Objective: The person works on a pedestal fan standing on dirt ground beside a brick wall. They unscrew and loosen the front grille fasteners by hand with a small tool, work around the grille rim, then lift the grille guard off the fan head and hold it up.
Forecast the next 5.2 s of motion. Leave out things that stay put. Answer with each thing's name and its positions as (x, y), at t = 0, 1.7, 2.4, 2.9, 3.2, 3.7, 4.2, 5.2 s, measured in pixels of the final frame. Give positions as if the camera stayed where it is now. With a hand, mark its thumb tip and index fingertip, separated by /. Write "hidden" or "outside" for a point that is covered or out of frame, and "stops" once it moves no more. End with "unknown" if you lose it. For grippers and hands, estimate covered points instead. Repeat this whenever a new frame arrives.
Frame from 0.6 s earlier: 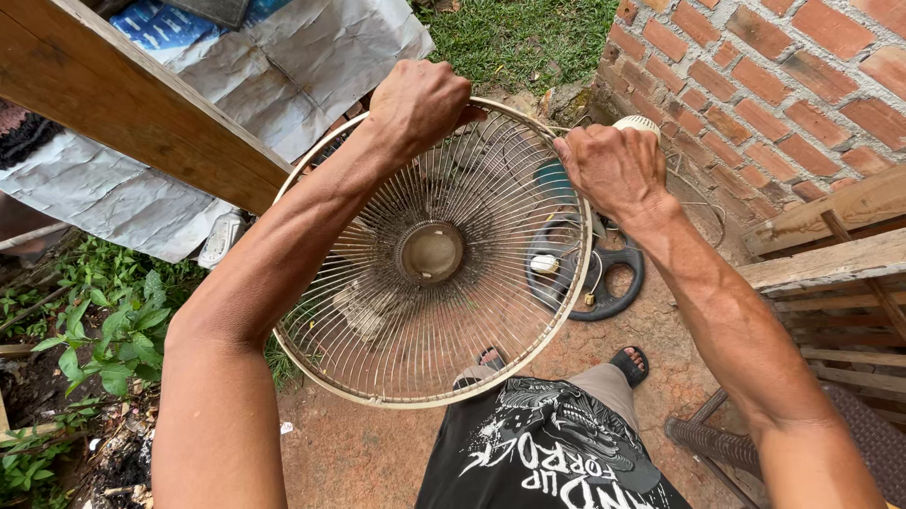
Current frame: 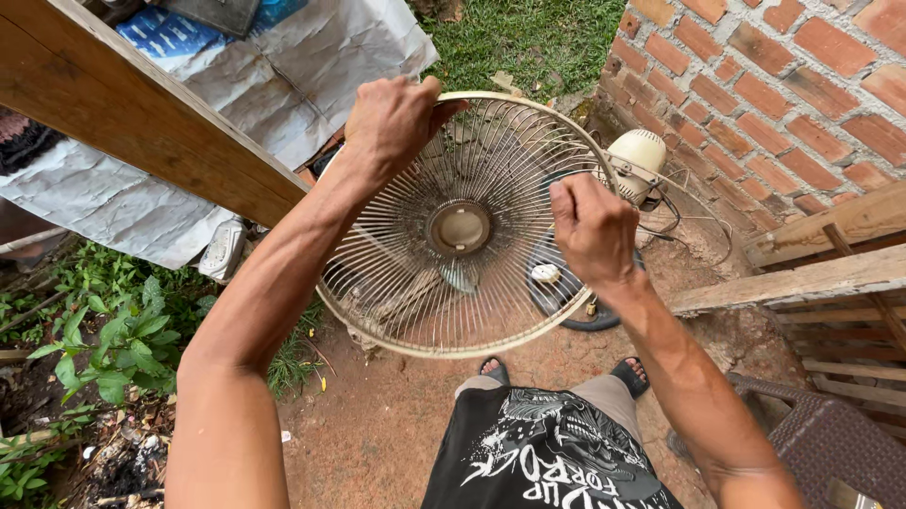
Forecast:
round wire fan grille with cream rim: (460, 226) (463, 135) (467, 129) (423, 108) (442, 101) (458, 100) (394, 107) (450, 231)
small black-handled screwdriver: hidden (670, 119) (666, 119) hidden hidden hidden (535, 281) hidden
right hand: (554, 186)/(561, 199) (628, 125)/(643, 137) (633, 118)/(649, 128) (484, 299)/(485, 289) (465, 300)/(481, 294) (476, 305)/(479, 295) (498, 274)/(516, 274) (468, 264)/(509, 227)

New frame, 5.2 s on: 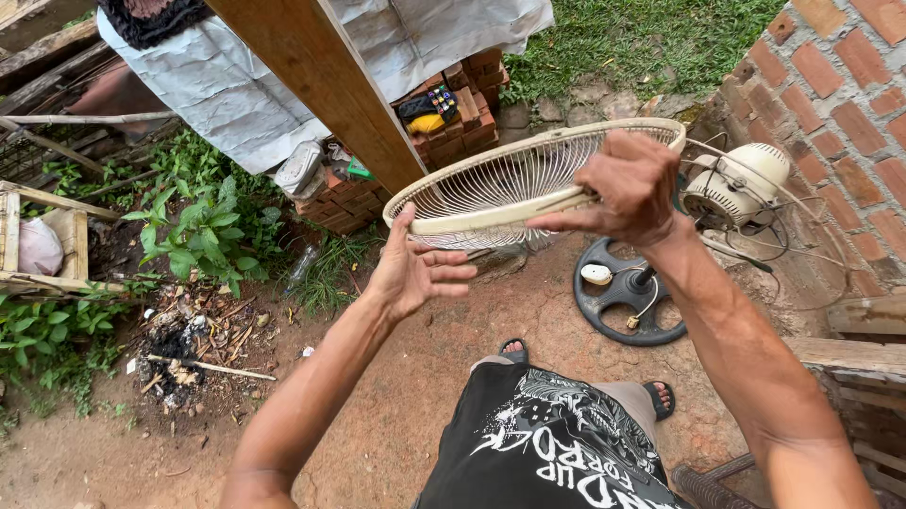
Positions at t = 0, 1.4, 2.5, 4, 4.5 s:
round wire fan grille with cream rim: (527, 187) (491, 204) (498, 241) (460, 201) (498, 185)
left hand: (407, 210)/(448, 237) (460, 121)/(461, 123) (479, 202)/(461, 163) (439, 135)/(467, 96) (428, 43)/(457, 8)
right hand: (538, 225)/(596, 197) (526, 131)/(539, 124) (524, 253)/(533, 250) (528, 114)/(546, 113) (526, 25)/(560, 33)

